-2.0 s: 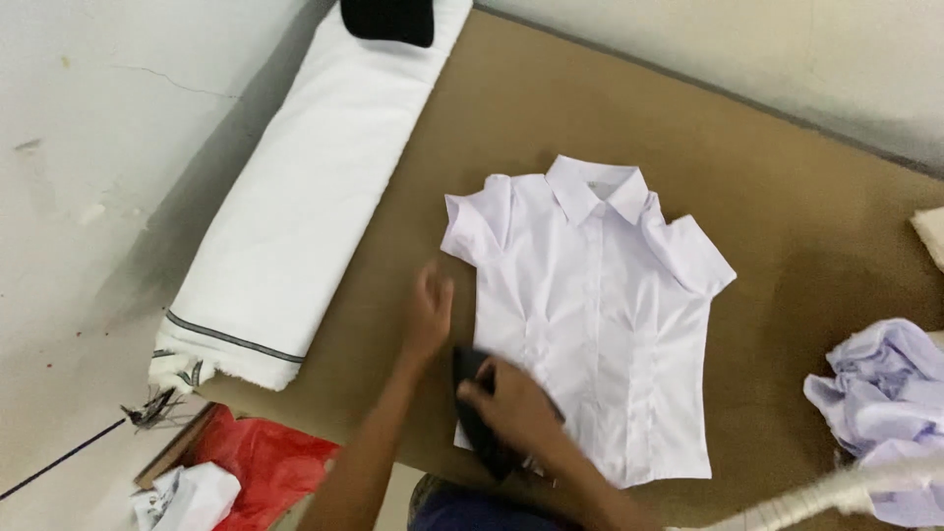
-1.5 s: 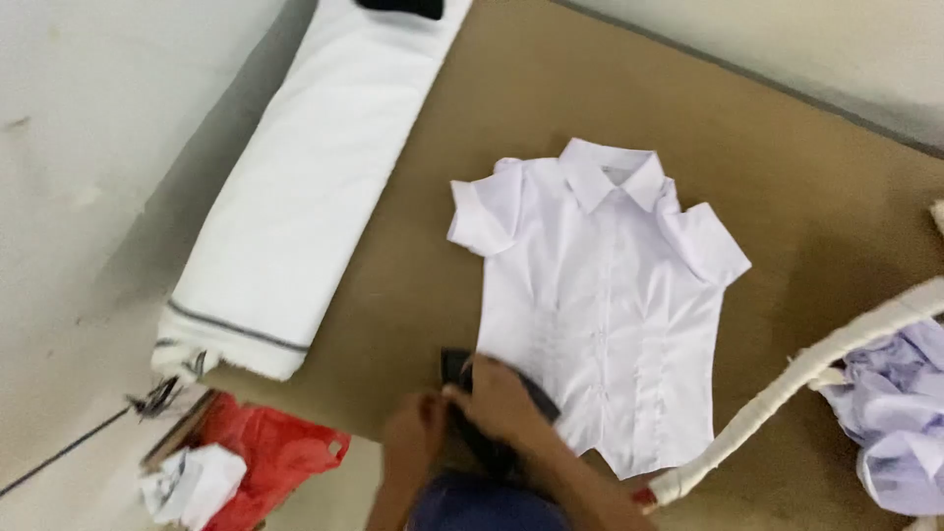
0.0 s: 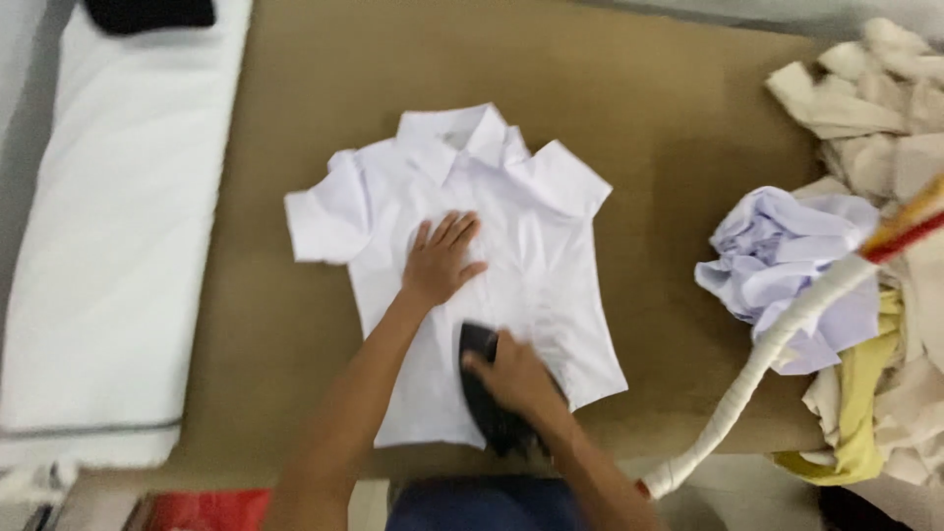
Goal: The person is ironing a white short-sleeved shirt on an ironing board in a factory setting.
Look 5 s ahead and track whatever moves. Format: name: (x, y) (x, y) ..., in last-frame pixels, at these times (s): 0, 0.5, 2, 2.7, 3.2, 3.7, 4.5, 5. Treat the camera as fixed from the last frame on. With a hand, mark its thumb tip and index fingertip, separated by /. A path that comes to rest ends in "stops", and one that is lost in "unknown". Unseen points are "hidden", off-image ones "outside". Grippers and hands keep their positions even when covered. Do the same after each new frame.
black steam iron: (501, 392) (536, 333) (675, 285) (675, 285) (675, 285) (675, 285) (675, 285) (635, 268)
white short-sleeved shirt with waist pleats: (469, 277) (469, 277) (469, 277) outside outside outside hidden hidden
white short-sleeved collared shirt: (789, 276) (789, 276) (789, 276) (789, 276) (789, 276) (789, 276) (789, 276) (730, 237)
left hand: (486, 261)/(476, 220) (513, 245)/(516, 230) (364, 489)/(342, 476) outside outside outside (805, 412)/(801, 372) (775, 312)/(761, 303)
right hand: (467, 354)/(494, 346) (526, 301)/(552, 306) (586, 461)/(604, 434) outside outside outside (806, 409)/(820, 392) (764, 373)/(780, 360)

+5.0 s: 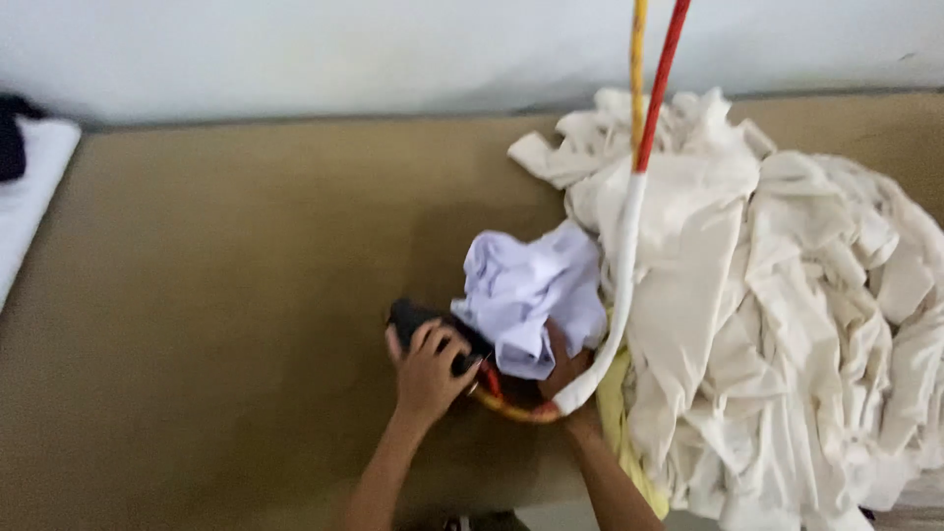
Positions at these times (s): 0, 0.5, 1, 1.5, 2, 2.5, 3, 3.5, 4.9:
black steam iron: (437, 339) (253, 303) (218, 304) stops
white short-sleeved collared shirt: (531, 295) (490, 374) (492, 421) (323, 447) (331, 438) (334, 439) (330, 437) (337, 437) (333, 426)
left hand: (476, 364)/(462, 356) (295, 285)/(259, 268) (410, 479)/(415, 478) (115, 523)/(107, 498) (255, 472)/(253, 437) (187, 440)/(161, 426) (174, 465)/(195, 429) (200, 436)/(213, 419) (173, 462)/(168, 447)
right hand: (488, 431)/(503, 414) outside/(459, 514) (473, 357)/(501, 322) (333, 446)/(343, 416) (311, 380)/(324, 349) (254, 428)/(247, 408) (253, 438)/(231, 427) (218, 446)/(227, 415) (189, 450)/(188, 433)

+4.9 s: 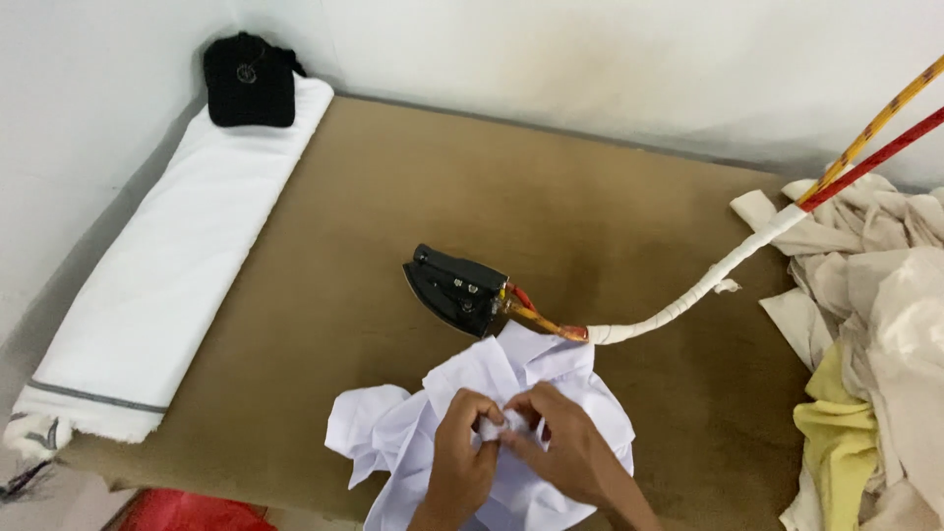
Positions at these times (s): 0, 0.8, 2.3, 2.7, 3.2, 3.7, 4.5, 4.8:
black steam iron: (459, 291) (459, 291) (460, 289) (552, 240) (599, 225) stops
white short-sleeved collared shirt: (494, 428) (490, 443) (493, 442) (482, 445) (492, 441) (609, 366) (601, 392) (607, 395)
left hand: (489, 441)/(498, 427) (479, 451)/(472, 424) (444, 379)/(431, 356) (349, 380)/(337, 431) (342, 353)/(354, 391) (405, 422)/(412, 431) (366, 431)/(363, 427) (394, 463)/(387, 435)
right hand: (508, 435)/(506, 418) (521, 446)/(509, 407) (492, 281)/(498, 274) (584, 273)/(582, 255) (603, 436)/(585, 416) (702, 376)/(733, 396) (776, 407)/(769, 415) (755, 371)/(749, 368)

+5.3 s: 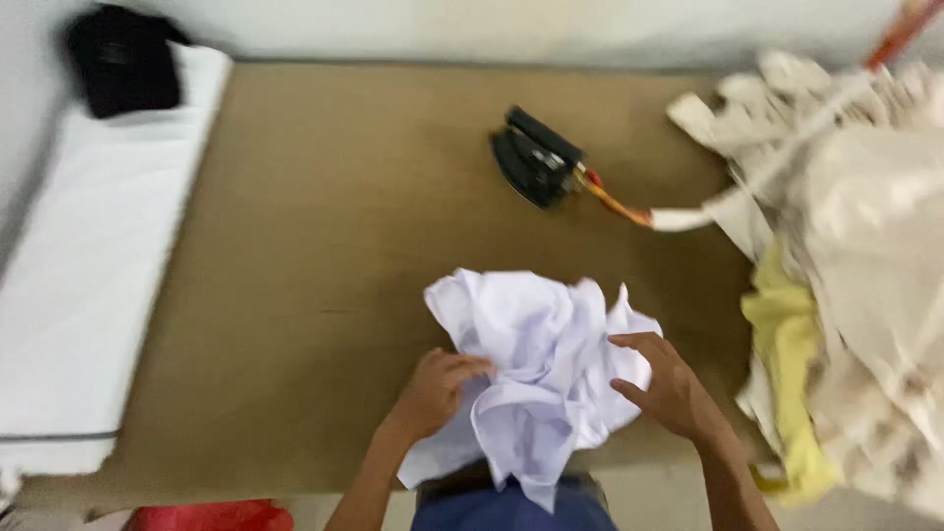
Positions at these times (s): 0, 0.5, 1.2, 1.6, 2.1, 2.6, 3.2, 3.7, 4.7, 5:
white short-sleeved collared shirt: (531, 376) (536, 381) outside (510, 443) (474, 397) (465, 380) (468, 413) (481, 421) (471, 429) (469, 443)
left hand: (450, 390)/(491, 373) (529, 353)/(535, 345) outside (309, 378)/(298, 398) (427, 294)/(411, 308) (439, 314)/(440, 329) (391, 366)/(400, 353) (450, 395)/(432, 387) (462, 407)/(471, 393) (446, 434)/(451, 415)
right hand: (617, 385)/(610, 344) (588, 398)/(588, 392) outside/(776, 516) (634, 330)/(653, 335) (463, 275)/(494, 278) (450, 319)/(466, 309) (506, 341)/(500, 348) (502, 378)/(504, 364) (484, 446)/(488, 424) (526, 438)/(532, 415)

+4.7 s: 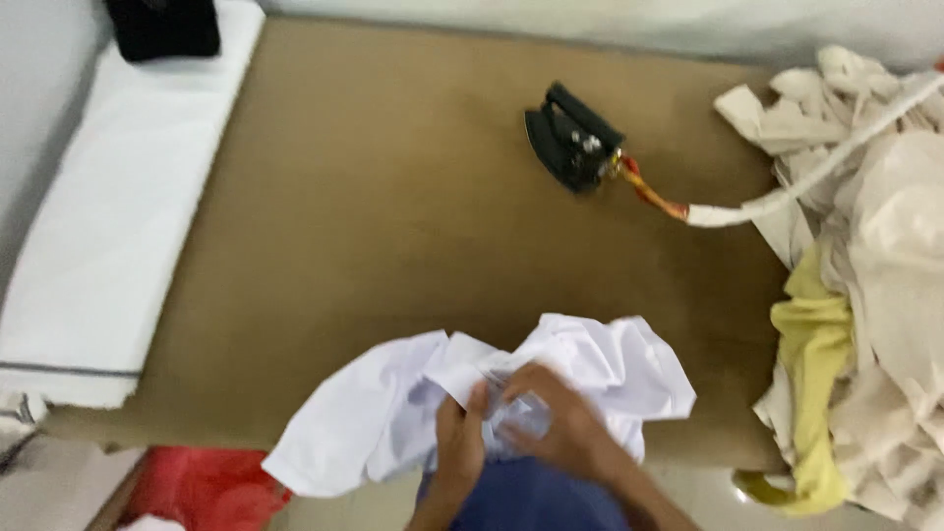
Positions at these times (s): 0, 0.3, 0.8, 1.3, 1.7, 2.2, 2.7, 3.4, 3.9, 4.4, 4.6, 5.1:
white short-sleeved collared shirt: (487, 406) (483, 423) outside (438, 361) (435, 346) (436, 332) (427, 332) (426, 329) (412, 330) (416, 333) (414, 335) (411, 342)
left hand: (479, 384)/(488, 371) (464, 407)/(469, 389) outside (409, 265)/(389, 276) (385, 223)/(378, 244) (382, 238)/(350, 232) (559, 283)/(568, 278) (551, 301)/(558, 296) (540, 313)/(543, 315) (546, 328)/(549, 326) (549, 336)/(545, 326) (540, 334)/(547, 332)
right hand: (500, 424)/(506, 402) (539, 422)/(548, 399) outside (638, 337)/(638, 341) (584, 301)/(591, 283) (558, 328)/(582, 300) (590, 334)/(601, 325) (557, 314)/(552, 307) (553, 328)/(552, 325) (566, 329)/(560, 332) (563, 333)/(552, 326) (552, 343)/(566, 358)

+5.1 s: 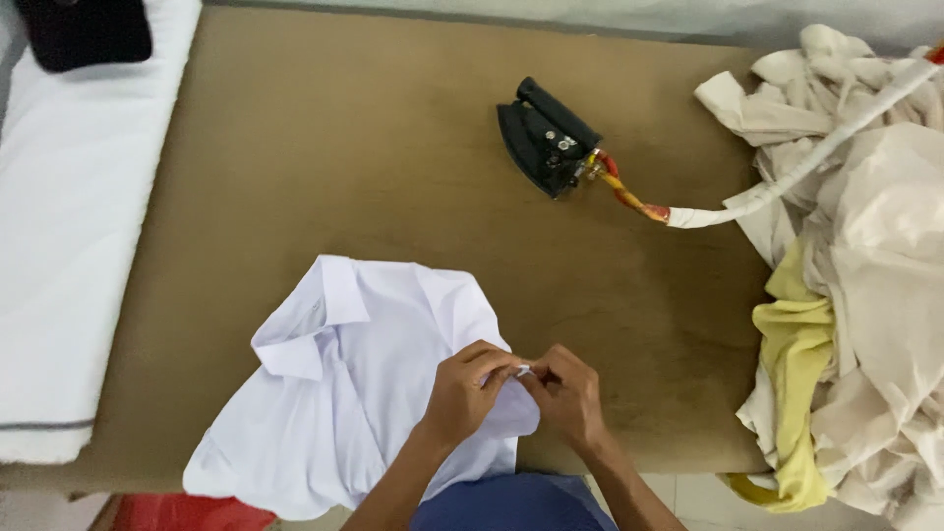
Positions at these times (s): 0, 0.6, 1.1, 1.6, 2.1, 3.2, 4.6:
black steam iron: (547, 139) (547, 139) (547, 139) (547, 139) (547, 139) (532, 139) (431, 283)
white short-sleeved collared shirt: (372, 386) (376, 381) (392, 378) stops
left hand: (511, 365)/(518, 363) (522, 338)/(521, 342) (346, 278)/(324, 281) (340, 278)/(333, 279) (377, 280)/(347, 267) (520, 379)/(508, 353) (332, 266)/(273, 223)
right hand: (525, 369)/(540, 385) (559, 341)/(556, 341) (541, 339)/(546, 331) (556, 330)/(570, 304) (595, 308)/(608, 301) (515, 111)/(538, 130) (389, 273)/(418, 251)

